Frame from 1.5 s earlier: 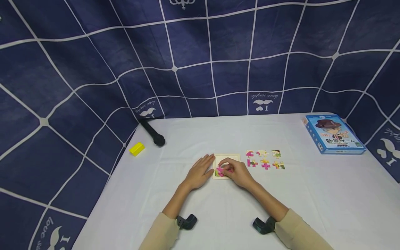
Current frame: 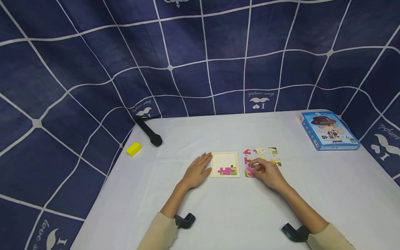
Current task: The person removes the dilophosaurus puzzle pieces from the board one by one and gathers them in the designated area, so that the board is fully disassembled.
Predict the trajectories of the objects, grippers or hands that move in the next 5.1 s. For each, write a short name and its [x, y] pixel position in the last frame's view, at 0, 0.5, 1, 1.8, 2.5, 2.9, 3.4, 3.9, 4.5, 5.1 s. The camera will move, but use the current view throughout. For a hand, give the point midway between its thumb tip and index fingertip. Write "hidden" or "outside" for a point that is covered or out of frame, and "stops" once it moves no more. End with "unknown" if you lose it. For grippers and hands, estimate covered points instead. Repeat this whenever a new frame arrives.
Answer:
mostly pink edge puzzle piece: [224, 171] [224, 171] [224, 171] [224, 171] [224, 171] [224, 172] [224, 169] [252, 165] [264, 174] [264, 173]
right hand: [250, 170] [250, 171] [237, 169] [226, 173] [226, 173] [226, 172] [226, 169] [257, 166] [268, 173] [269, 173]

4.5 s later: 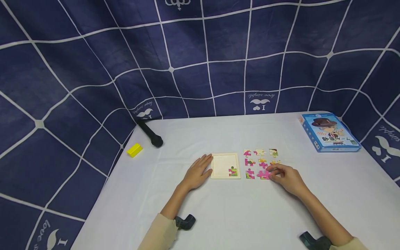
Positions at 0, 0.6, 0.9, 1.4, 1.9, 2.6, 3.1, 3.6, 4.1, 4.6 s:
green, yellow and pink corner puzzle piece: [233, 172] [233, 172] [233, 172] [233, 172] [233, 171] [233, 171] [232, 170] [240, 169] [275, 169] [282, 175]
right hand: [269, 175] [269, 174] [260, 172] [234, 170] [231, 172] [231, 173] [230, 172] [239, 168] [275, 168] [284, 174]

